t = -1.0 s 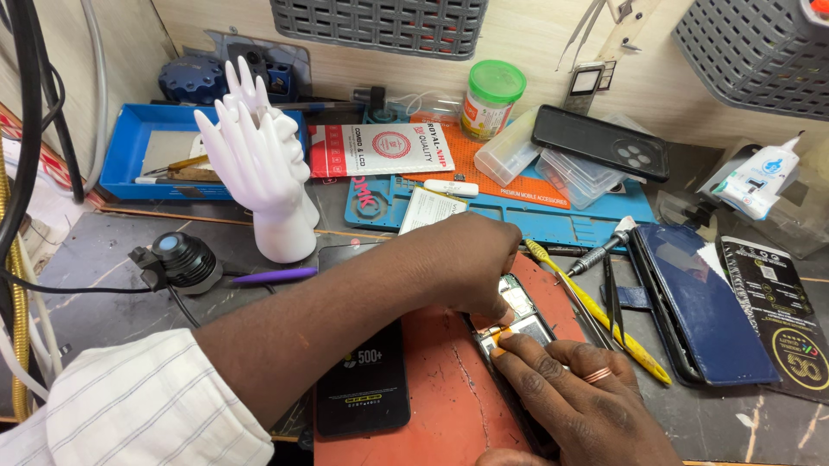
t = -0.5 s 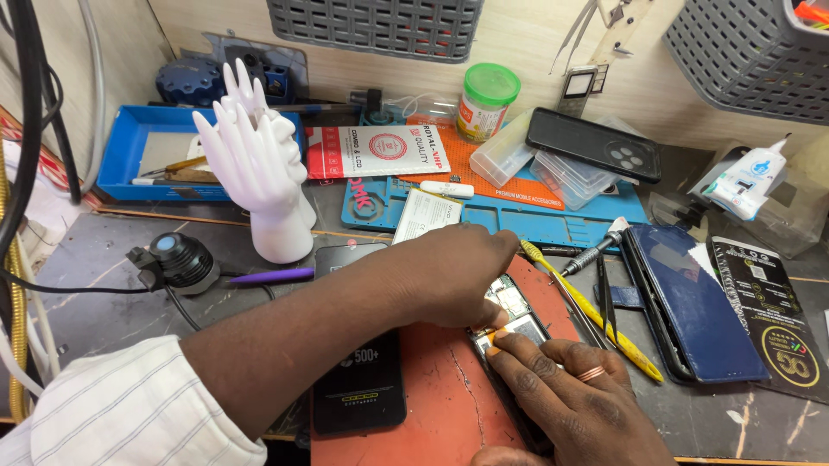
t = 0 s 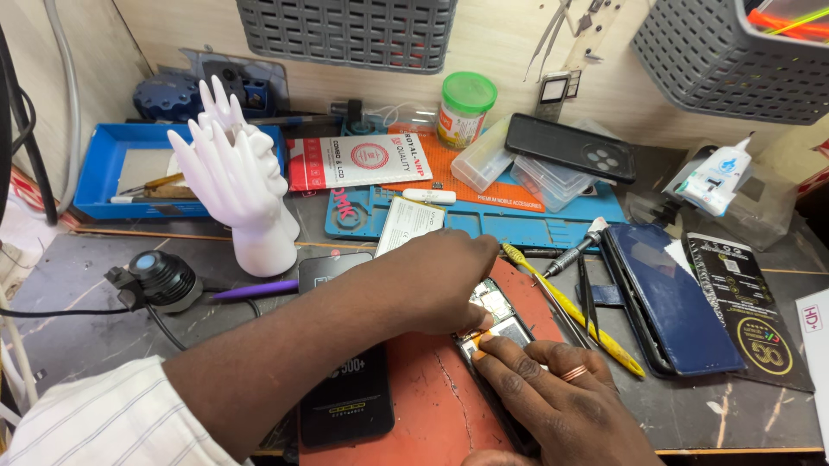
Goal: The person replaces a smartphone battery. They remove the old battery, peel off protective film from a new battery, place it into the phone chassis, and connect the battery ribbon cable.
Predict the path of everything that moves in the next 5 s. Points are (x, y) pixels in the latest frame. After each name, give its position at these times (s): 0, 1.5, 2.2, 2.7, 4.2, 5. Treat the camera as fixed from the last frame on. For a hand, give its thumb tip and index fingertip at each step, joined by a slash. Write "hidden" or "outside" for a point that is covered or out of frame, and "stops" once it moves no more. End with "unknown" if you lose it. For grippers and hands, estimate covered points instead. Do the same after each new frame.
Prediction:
white phone battery with yellow edges: (409, 227) (409, 227) (417, 230) (496, 305) (545, 394) (517, 399)
opened smartphone chassis: (505, 355) (505, 355) (505, 355) (505, 355) (505, 355) (525, 369)
left hand: (482, 330)/(474, 272) (443, 224)/(416, 187) (435, 186)/(410, 173) (487, 273)/(500, 245) (473, 320)/(482, 297) (479, 326)/(486, 297)
right hand: (477, 456)/(488, 357) outside/(516, 332) outside/(515, 339) (514, 391)/(535, 307) (574, 403)/(589, 372) outside/(541, 423)

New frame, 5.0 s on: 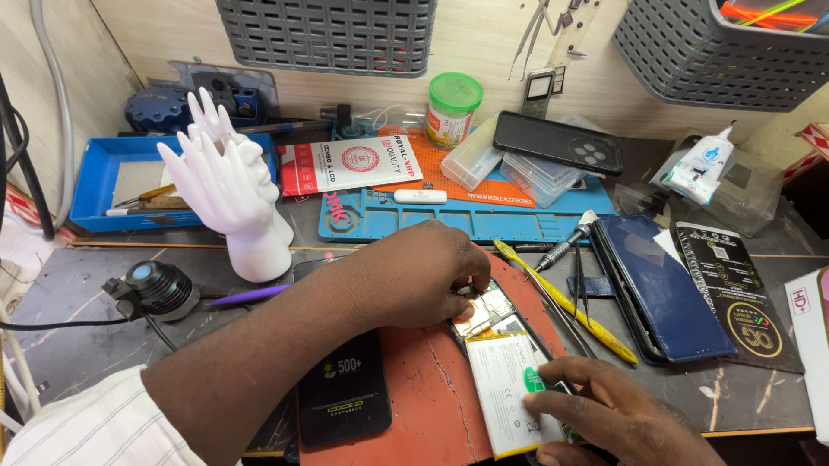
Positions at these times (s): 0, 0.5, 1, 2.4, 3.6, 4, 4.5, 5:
white phone battery with yellow edges: (510, 392) (520, 379) (523, 377) (506, 227) (503, 240) (493, 225) (478, 230) (456, 240)
opened smartphone chassis: (510, 361) (515, 363) (517, 364) (519, 195) (535, 211) (516, 201) (500, 211) (478, 230)
left hand: (468, 322)/(475, 294) (464, 358)/(475, 296) (470, 358)/(482, 266) (497, 229)/(491, 221) (499, 234)/(492, 225) (497, 219)/(495, 192) (493, 239)/(482, 189) (468, 254)/(464, 214)
right hand: (550, 456)/(534, 414) (556, 438)/(548, 399) (546, 426)/(548, 372) (533, 193)/(510, 179) (544, 185)/(509, 180) (518, 222)/(504, 201) (525, 207)/(503, 221) (512, 314)/(511, 304)

